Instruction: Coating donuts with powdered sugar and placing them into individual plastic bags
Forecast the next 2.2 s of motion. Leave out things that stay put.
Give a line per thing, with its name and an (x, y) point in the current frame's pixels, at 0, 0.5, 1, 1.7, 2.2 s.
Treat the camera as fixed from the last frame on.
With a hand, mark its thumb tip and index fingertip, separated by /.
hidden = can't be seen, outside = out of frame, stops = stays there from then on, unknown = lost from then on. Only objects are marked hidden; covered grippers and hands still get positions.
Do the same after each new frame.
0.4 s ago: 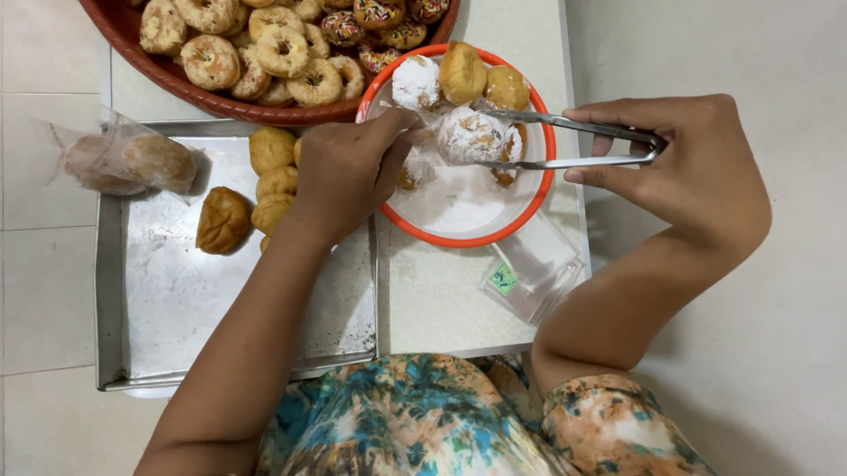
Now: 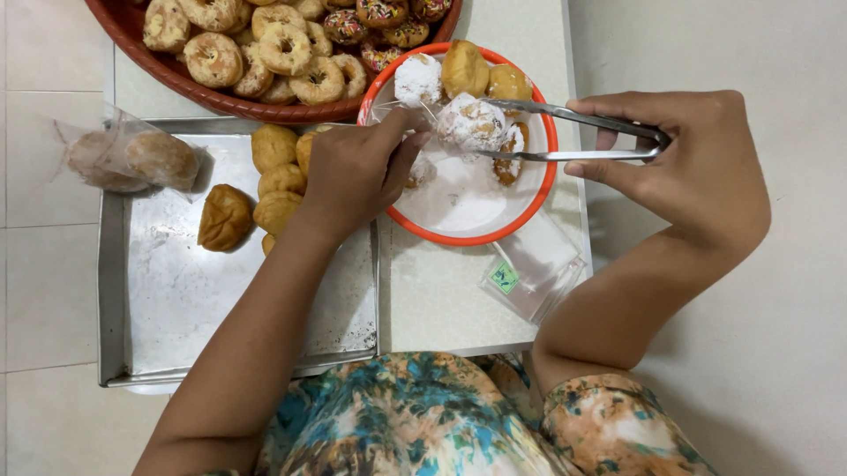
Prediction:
powdered sugar donut: (470, 124) (473, 131) (479, 133) (483, 142) (475, 156)
left hand: (419, 134)/(416, 130) (437, 140)/(432, 129) (453, 127)/(431, 117) (450, 118)/(441, 123) (460, 117)/(452, 128)

